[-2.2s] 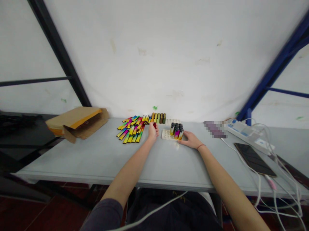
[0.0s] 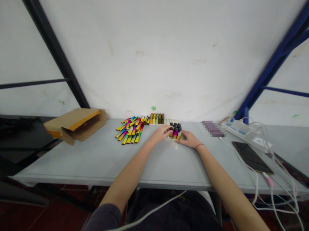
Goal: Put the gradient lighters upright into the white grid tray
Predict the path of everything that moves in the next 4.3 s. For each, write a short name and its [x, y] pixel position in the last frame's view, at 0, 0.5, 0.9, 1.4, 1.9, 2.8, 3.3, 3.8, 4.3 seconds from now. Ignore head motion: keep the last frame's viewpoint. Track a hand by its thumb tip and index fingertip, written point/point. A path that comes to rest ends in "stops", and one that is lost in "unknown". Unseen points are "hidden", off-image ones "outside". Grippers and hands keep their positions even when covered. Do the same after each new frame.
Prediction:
red-yellow gradient lighter: hidden hidden [140, 124] [151, 120] [154, 125] [149, 125] [154, 123] [169, 127] [171, 133]
left hand: [173, 132]/[175, 130] [162, 125]/[163, 123] [140, 125]/[140, 123] [154, 118]/[154, 121] [159, 123]/[158, 128] [152, 122]/[153, 126] [158, 122]/[154, 120] [170, 129]/[173, 126] [172, 135]/[175, 131]

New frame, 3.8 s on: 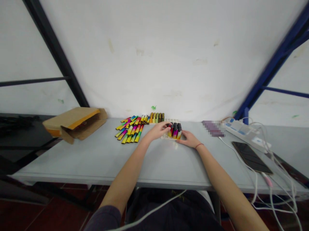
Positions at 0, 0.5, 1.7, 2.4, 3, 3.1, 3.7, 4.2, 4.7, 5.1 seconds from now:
red-yellow gradient lighter: [169, 126] [171, 132] [171, 135] stops
red-yellow gradient lighter: hidden hidden [143, 124] [154, 124] [151, 125] [151, 126] [156, 125] [165, 128] stops
left hand: [170, 128]/[173, 126] [172, 134]/[175, 130] [144, 124]/[143, 124] [153, 117]/[155, 124] [149, 121]/[152, 127] [149, 121]/[152, 127] [155, 120]/[157, 124] [166, 126]/[167, 124] [158, 125]/[159, 121] [147, 128]/[147, 126]

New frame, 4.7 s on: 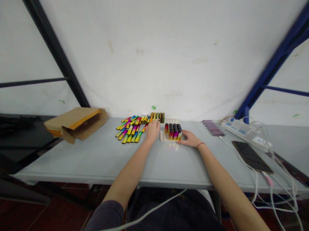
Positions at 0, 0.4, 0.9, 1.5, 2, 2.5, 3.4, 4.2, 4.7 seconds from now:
red-yellow gradient lighter: [144, 128] [145, 127] [154, 123] [154, 126] [154, 126] [158, 121] [167, 130] stops
green-yellow gradient lighter: [138, 137] [138, 137] [138, 137] [138, 137] [138, 137] [138, 137] [138, 137] [138, 137] [146, 136]
left hand: [158, 124]/[159, 121] [147, 127]/[148, 126] [155, 122]/[156, 125] [151, 123]/[155, 127] [151, 122]/[155, 127] [162, 121]/[162, 122] [161, 125]/[161, 123] [139, 133]/[140, 131] [148, 134]/[146, 135]

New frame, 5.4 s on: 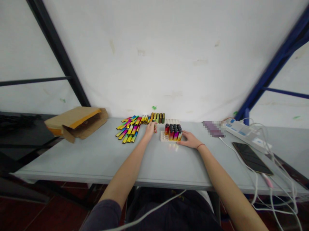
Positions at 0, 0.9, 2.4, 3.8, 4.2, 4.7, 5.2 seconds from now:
green-yellow gradient lighter: [155, 127] [153, 126] [167, 131] stops
left hand: [156, 120]/[156, 124] [149, 122]/[154, 126] [166, 130]/[168, 127] [141, 135]/[139, 128] [150, 132]/[147, 126] [137, 140]/[137, 134] [140, 136]/[142, 137]

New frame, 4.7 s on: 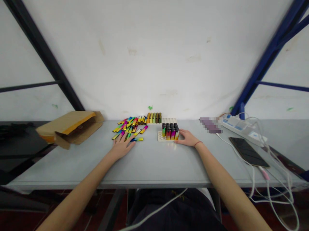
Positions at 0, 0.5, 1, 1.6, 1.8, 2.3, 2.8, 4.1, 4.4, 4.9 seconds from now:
blue-yellow gradient lighter: [138, 140] [138, 140] [139, 140] [140, 140] [137, 136] [134, 140] [136, 138] [154, 128] [150, 128] [150, 129]
left hand: [134, 142]/[134, 135] [137, 138]/[139, 138] [146, 132]/[146, 130] [143, 141]/[144, 139] [137, 145]/[142, 145] [133, 145]/[132, 137] [136, 141]/[136, 134] [152, 120]/[156, 125] [148, 121]/[153, 128] [149, 125]/[151, 130]

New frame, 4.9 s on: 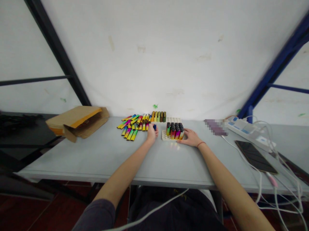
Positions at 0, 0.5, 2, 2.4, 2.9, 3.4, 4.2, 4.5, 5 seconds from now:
blue-yellow gradient lighter: [154, 128] [154, 128] [169, 133] stops
green-yellow gradient lighter: [134, 135] [134, 135] [134, 135] [137, 138] [155, 127] [154, 130] [152, 129] [160, 127] [167, 133]
left hand: [153, 123]/[155, 129] [151, 123]/[154, 128] [134, 132]/[132, 132] [140, 136]/[138, 136] [159, 128]/[155, 128] [154, 123]/[155, 132] [151, 123]/[154, 130] [164, 128]/[163, 125] [170, 134]/[171, 131]

